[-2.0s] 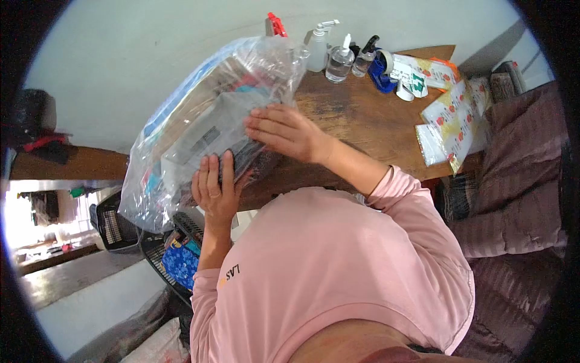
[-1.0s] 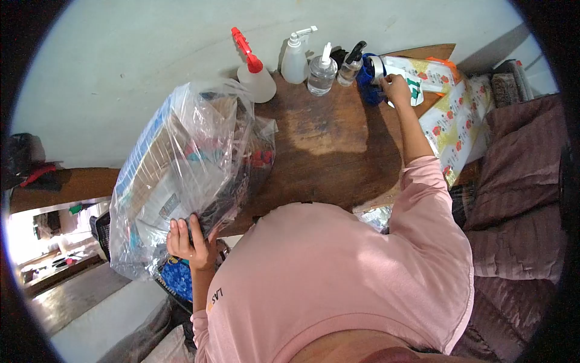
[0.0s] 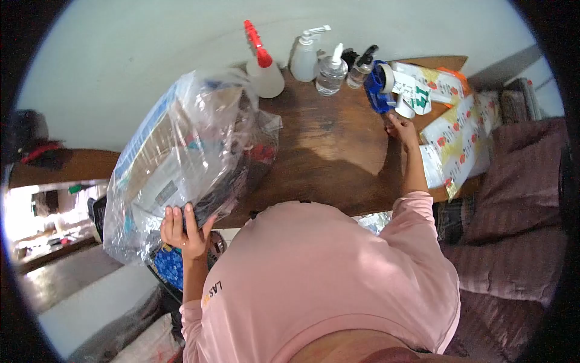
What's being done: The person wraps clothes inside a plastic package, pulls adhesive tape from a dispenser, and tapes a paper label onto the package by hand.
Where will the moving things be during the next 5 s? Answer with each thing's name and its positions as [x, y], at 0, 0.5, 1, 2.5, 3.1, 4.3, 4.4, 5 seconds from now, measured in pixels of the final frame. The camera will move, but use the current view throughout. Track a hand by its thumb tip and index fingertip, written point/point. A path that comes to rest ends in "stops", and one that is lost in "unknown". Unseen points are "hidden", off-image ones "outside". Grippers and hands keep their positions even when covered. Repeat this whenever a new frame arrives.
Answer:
clear plastic bag of folded clothes: [188, 162] [169, 176] [150, 214] [171, 186] [187, 170] [186, 170] [182, 171] [167, 199]
strip of clear tape: [387, 116] [389, 114] [166, 239] hidden hidden hidden hidden hidden
strip of clear tape: hidden hidden hidden hidden hidden [385, 122] [387, 122] [201, 231]
right hand: [390, 116]/[389, 123] [390, 96]/[392, 110] [168, 247]/[196, 234] [243, 169]/[294, 168] [387, 98]/[391, 103] [387, 123]/[387, 129] [388, 121]/[390, 125] [203, 226]/[235, 242]

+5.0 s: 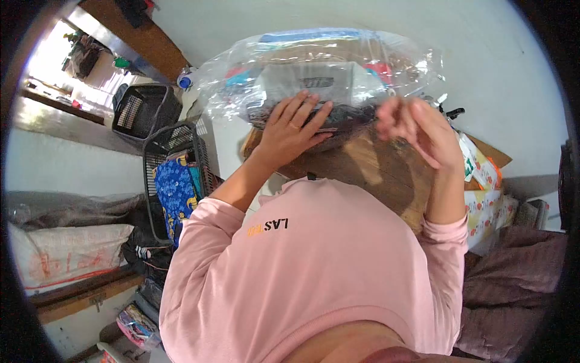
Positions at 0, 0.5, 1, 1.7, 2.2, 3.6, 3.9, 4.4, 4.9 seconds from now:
clear plastic bag of folded clothes: [313, 86] [291, 85] [273, 81] [278, 79] [278, 75] [353, 84] [359, 86] stops
strip of clear tape: [395, 109] [321, 86] [254, 105] [255, 109] hidden hidden hidden hidden hidden
left hand: [326, 135]/[330, 106] [244, 122]/[254, 106] [232, 130]/[240, 110] [234, 129]/[245, 112] [165, 72]/[164, 58] [352, 129]/[350, 126] [364, 151]/[381, 128] [380, 162]/[389, 145] [373, 123]/[392, 86]
right hand: [419, 102]/[413, 132] [338, 69]/[338, 90] [256, 101]/[289, 114] [263, 106]/[297, 110] [284, 118]/[282, 68] [371, 129]/[372, 124] [400, 163]/[404, 151] [388, 150]/[394, 138] [378, 156]/[382, 151]

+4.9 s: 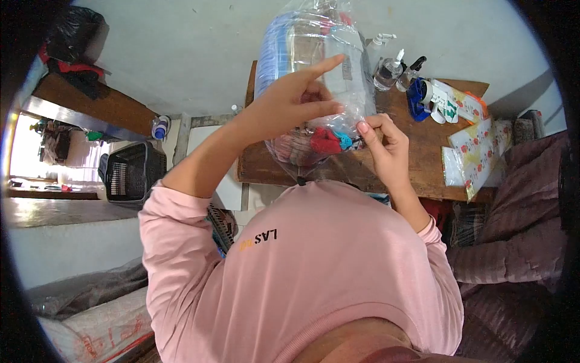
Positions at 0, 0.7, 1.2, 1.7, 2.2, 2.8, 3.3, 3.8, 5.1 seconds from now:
clear plastic bag of folded clothes: [315, 80] [312, 75] [312, 74] [313, 72] [311, 74] [322, 71] [333, 68] [334, 64] [329, 69]
left hand: [339, 106]/[343, 65] [339, 126]/[348, 94] [326, 132]/[325, 116] [335, 123]/[344, 110] [322, 132]/[314, 122] [365, 103]/[352, 99] [340, 127]/[357, 97] [336, 121]/[357, 96] [340, 120]/[355, 95]
right hand: [358, 134]/[359, 128] [349, 131]/[347, 121] [344, 133]/[348, 127] [348, 140]/[350, 124] [342, 132]/[348, 124] [378, 95]/[387, 96] [405, 76]/[400, 76] [424, 106]/[425, 112] [425, 132]/[425, 137]

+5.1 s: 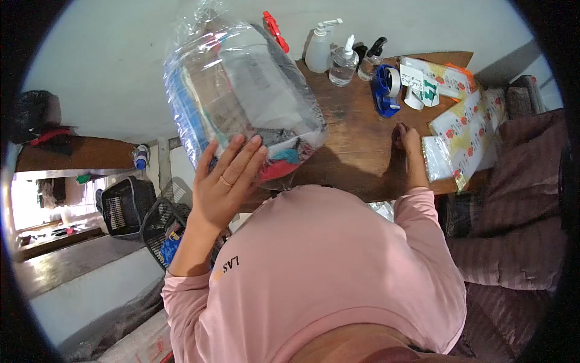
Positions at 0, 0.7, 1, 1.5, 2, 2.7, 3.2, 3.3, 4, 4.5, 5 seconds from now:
clear plastic bag of folded clothes: [245, 104] [237, 105] [234, 107] [243, 110] [243, 106] [243, 106] [243, 106] [243, 106] [243, 106] [249, 116] [257, 95]
blue tape dispenser: [386, 91] [386, 91] [386, 91] [386, 91] [388, 87] [389, 123] [388, 125] [389, 123] [385, 128] stops
strip of clear tape: [397, 123] [269, 150] [262, 153] [274, 166] hidden hidden hidden hidden hidden hidden hidden
strip of clear tape: hidden hidden hidden hidden hidden hidden [391, 167] [390, 165] [372, 193] [246, 168] hidden
left hand: [254, 178]/[261, 149] [256, 183]/[258, 158] [249, 181]/[251, 165] [255, 186]/[257, 159] [361, 252]/[381, 231] [383, 152]/[381, 144] [381, 150]/[375, 141] [382, 153]/[375, 147] [378, 182]/[367, 175] [232, 141]/[211, 136] [216, 200]/[189, 175]
right hand: [400, 123]/[400, 128] [275, 154]/[285, 178] [268, 151]/[279, 173] [289, 173]/[312, 188] [382, 106]/[395, 102] [393, 139]/[393, 143] [391, 178]/[388, 186] [389, 179]/[387, 186] [370, 204]/[369, 199] [260, 187]/[279, 182] [326, 85]/[311, 85]

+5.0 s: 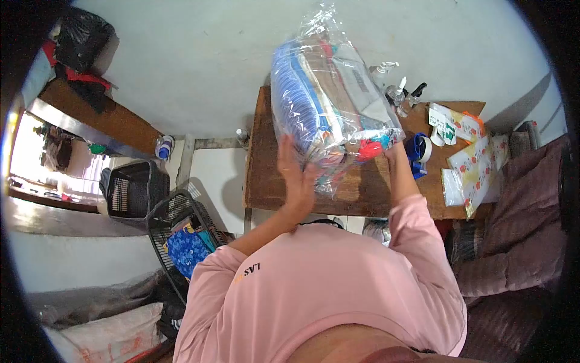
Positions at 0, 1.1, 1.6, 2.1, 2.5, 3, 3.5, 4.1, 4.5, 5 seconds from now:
clear plastic bag of folded clothes: [331, 104] [275, 132] [267, 133] stops
left hand: [312, 165]/[287, 139] [209, 132]/[201, 120] [275, 177]/[272, 164] [280, 162]/[273, 162] [293, 160]/[283, 148] [286, 175]/[276, 155] [273, 149]/[262, 142] [276, 155]/[268, 153] [285, 167]/[254, 138] [273, 172]/[267, 147]
right hand: [391, 107]/[376, 106] [343, 145]/[348, 107] [295, 145]/[288, 141] [289, 146]/[286, 137] [302, 161]/[296, 140] [296, 152]/[287, 141] [304, 157]/[279, 133] [300, 152]/[289, 138] [289, 148]/[284, 144] [308, 144]/[286, 123]

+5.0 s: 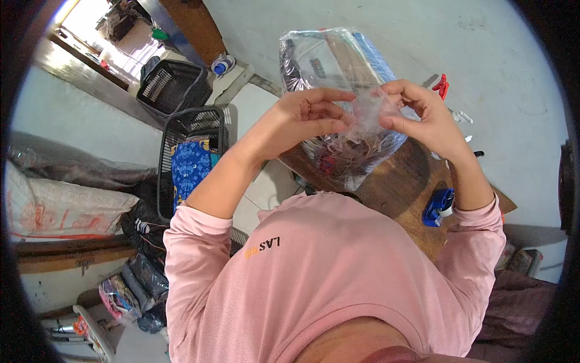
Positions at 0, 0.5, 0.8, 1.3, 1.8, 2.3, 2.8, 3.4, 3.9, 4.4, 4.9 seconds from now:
clear plastic bag of folded clothes: [340, 95] [342, 94] [341, 98] [342, 96] [344, 93] [346, 90] [343, 91] [342, 90] [346, 92] [348, 90] [371, 89]
left hand: [345, 127]/[351, 105] [365, 126]/[362, 113] [364, 130]/[359, 94] [367, 126]/[362, 84] [368, 128]/[369, 108] [366, 145]/[359, 129] [369, 128]/[375, 109] [365, 143]/[352, 133] [356, 134]/[362, 122] [340, 150]/[369, 126] [388, 143]/[410, 119]
right hand: [386, 125]/[377, 97] [383, 128]/[379, 107] [371, 119]/[368, 103] [379, 130]/[376, 121] [385, 137]/[382, 121] [386, 133]/[386, 127] [387, 139]/[385, 126] [381, 128]/[383, 120] [379, 118]/[392, 119] [396, 121]/[405, 117] [468, 122]/[463, 115]

